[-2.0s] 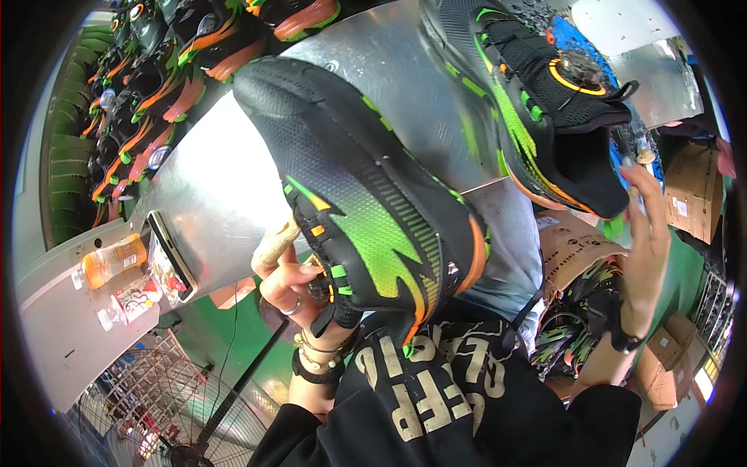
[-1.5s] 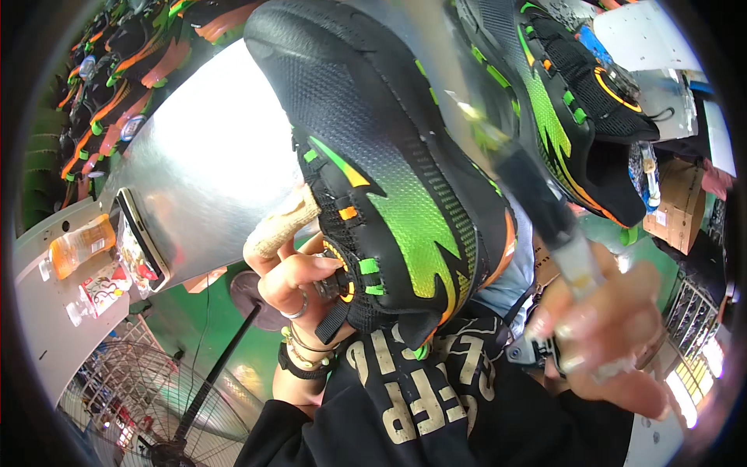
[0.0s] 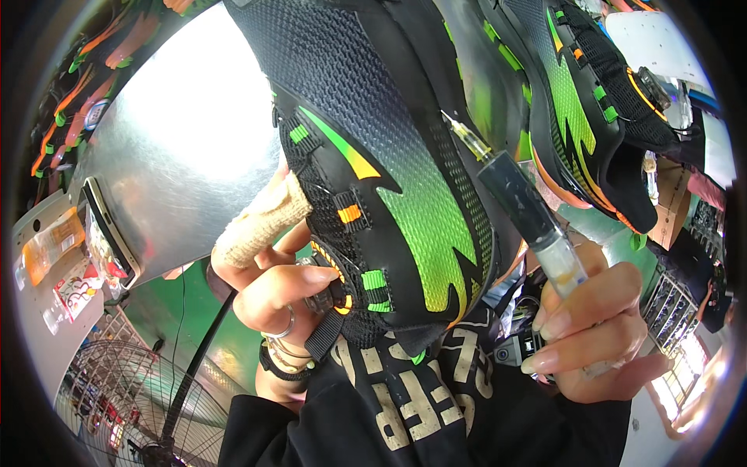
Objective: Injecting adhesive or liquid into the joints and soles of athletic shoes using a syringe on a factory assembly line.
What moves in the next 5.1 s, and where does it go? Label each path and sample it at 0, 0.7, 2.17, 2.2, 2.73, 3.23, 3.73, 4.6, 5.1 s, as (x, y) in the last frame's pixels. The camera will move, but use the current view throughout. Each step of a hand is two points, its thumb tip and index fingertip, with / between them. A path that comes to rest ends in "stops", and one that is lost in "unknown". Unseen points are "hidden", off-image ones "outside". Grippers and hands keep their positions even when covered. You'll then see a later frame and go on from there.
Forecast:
black and green sneaker: (379, 175) (379, 181) (483, 93) (483, 92) (488, 76) (443, 107) (473, 105) hidden hidden
black and green sneaker: (589, 111) (589, 111) (589, 111) (589, 111) (625, 68) (584, 70) (596, 86) hidden hidden
adhesive syringe: (531, 222) (531, 244) (656, 167) stops
left hand: (330, 270)/(312, 268) (338, 243)/(309, 270) (490, 168)/(503, 78) (495, 165)/(509, 74) (367, 142)/(322, 71) (313, 119)/(278, 85) (317, 111)/(289, 79) (330, 121)/(313, 78) (257, 165)/(240, 128)
right hand: (662, 367)/(535, 381) (656, 373)/(534, 389) (613, 140)/(615, 113) (613, 139)/(614, 112) (582, 166)/(590, 157) (522, 156)/(556, 136) (542, 162)/(562, 149) unknown

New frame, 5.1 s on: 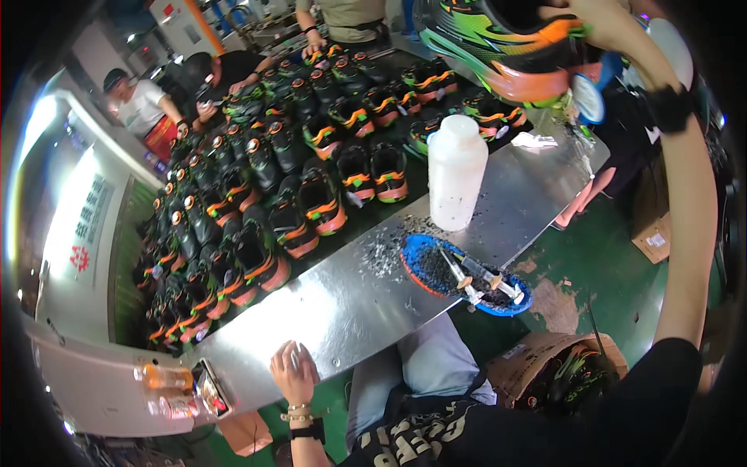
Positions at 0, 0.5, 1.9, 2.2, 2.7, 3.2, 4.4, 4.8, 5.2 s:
black and green sneaker: (496, 53) (531, 78) hidden hidden hidden hidden hidden hidden hidden
black and green sneaker: (531, 29) (564, 69) hidden hidden hidden hidden hidden hidden hidden
left hand: (302, 359)/(293, 344) (311, 361)/(303, 342) (317, 352)/(310, 339) (316, 350)/(311, 338) (316, 350)/(311, 338) (316, 350)/(309, 333) (290, 339)/(286, 330) (288, 336)/(284, 326) (282, 330)/(277, 319)
right hand: (547, 16)/(564, 17) (556, 57)/(574, 56) (305, 147)/(307, 141) (311, 163)/(312, 159) (331, 165)/(331, 163) (351, 138)/(350, 138) (632, 343)/(632, 344) (571, 433)/(565, 437) (597, 444)/(603, 439)

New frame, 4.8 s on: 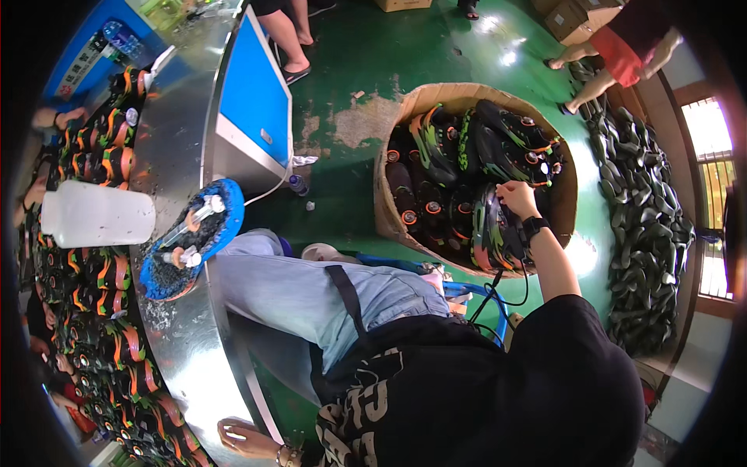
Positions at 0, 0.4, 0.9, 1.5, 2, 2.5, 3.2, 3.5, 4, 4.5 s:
black and green sneaker with round tag: (502, 158) (502, 158) (502, 158) (479, 155) (199, 394) (216, 411) (216, 398) (216, 401) (245, 426) (248, 415)
black and green sneaker: (516, 126) (516, 126) (516, 126) (500, 114) (133, 278) (171, 408) (169, 388) (167, 390) (177, 372) (202, 368)
left hand: (225, 428)/(218, 425) (220, 429)/(212, 427) (224, 435)/(215, 430) (229, 430)/(218, 425) (244, 431)/(226, 435) (212, 422)/(181, 429) (159, 451)/(149, 430) (177, 452)/(166, 433) (260, 462)/outside (263, 465)/(248, 456)
right hand: (497, 184)/(499, 192) (537, 160)/(535, 151) (533, 172)/(525, 142) (537, 152)/(529, 135) (302, 296)/(271, 282) (202, 407)/(195, 394) (130, 395)/(127, 389) (140, 388)/(136, 390) (191, 355)/(153, 339) (220, 341)/(212, 338)

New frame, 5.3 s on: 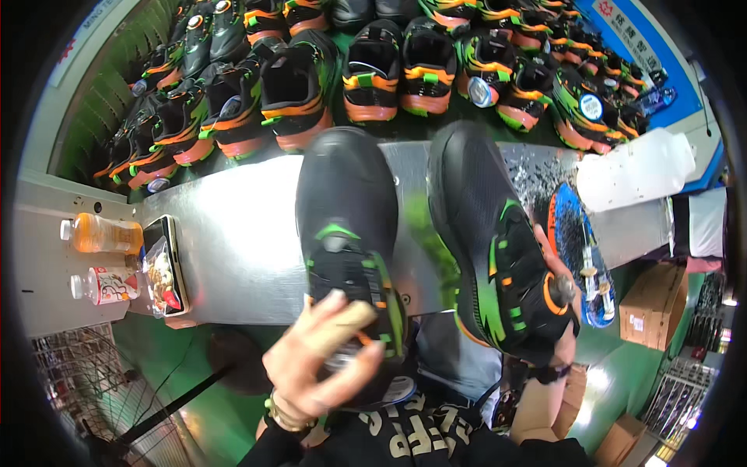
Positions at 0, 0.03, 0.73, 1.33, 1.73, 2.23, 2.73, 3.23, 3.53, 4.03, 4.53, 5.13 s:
adhesive syringe: (602, 278) (602, 278) (602, 278) (602, 278) (602, 278) (602, 278) (597, 264) (598, 262) (612, 287) (612, 324) (612, 328) (601, 368)
black and green sneaker with round tag: (348, 251) (352, 244) (363, 246) (371, 258) (367, 287) (422, 282) (437, 297) (409, 283) (401, 274) (420, 236) (405, 304) (418, 327)
black and green sneaker: (496, 245) (493, 248) (461, 243) (463, 251) (503, 255) (554, 267) stops
left hand: (371, 343)/(382, 339) (380, 342)/(401, 336) (386, 310)/(398, 283) (417, 311)/(433, 285) (421, 421)/(442, 406) (438, 366)/(478, 354) (440, 371)/(414, 321) (399, 366)/(438, 337) (408, 381)/(465, 347) (513, 281)/(519, 240) (472, 345)/(522, 302) (440, 365)/(481, 377)
right hand: (530, 288)/(521, 256) (535, 293)/(527, 261) (490, 331)/(458, 304) (564, 266)/(549, 229) (596, 273)/(601, 233) (609, 325)/(615, 308) (587, 304)/(597, 286) (592, 299)/(594, 288) (651, 313)/(611, 305) (655, 327)/(614, 314) (647, 340)/(618, 324) (633, 426)/(597, 425)

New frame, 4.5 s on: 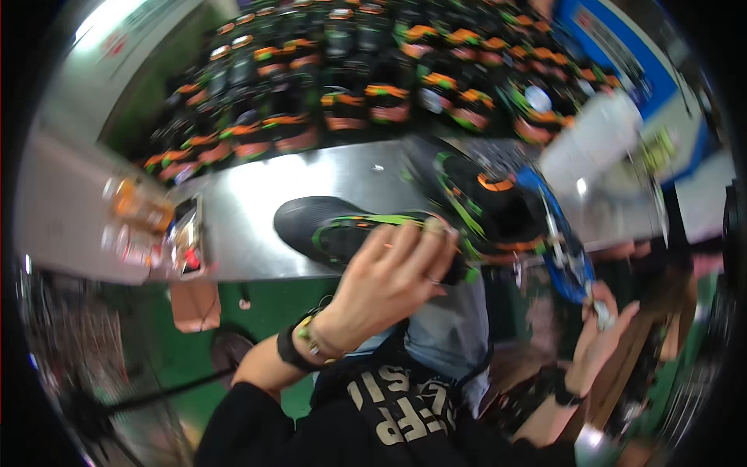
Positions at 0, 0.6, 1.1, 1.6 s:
adhesive syringe: (591, 294) (571, 315) (542, 291) (605, 310)
black and green sneaker with round tag: (362, 237) (380, 269) (391, 268) (418, 265)
left hand: (428, 289)/(455, 232) (405, 315)/(440, 321) (394, 305)/(398, 295) (412, 285)/(431, 282)
right hand: (634, 304)/(597, 291) (629, 383)/(578, 379) (562, 358)/(499, 361) (612, 354)/(573, 328)

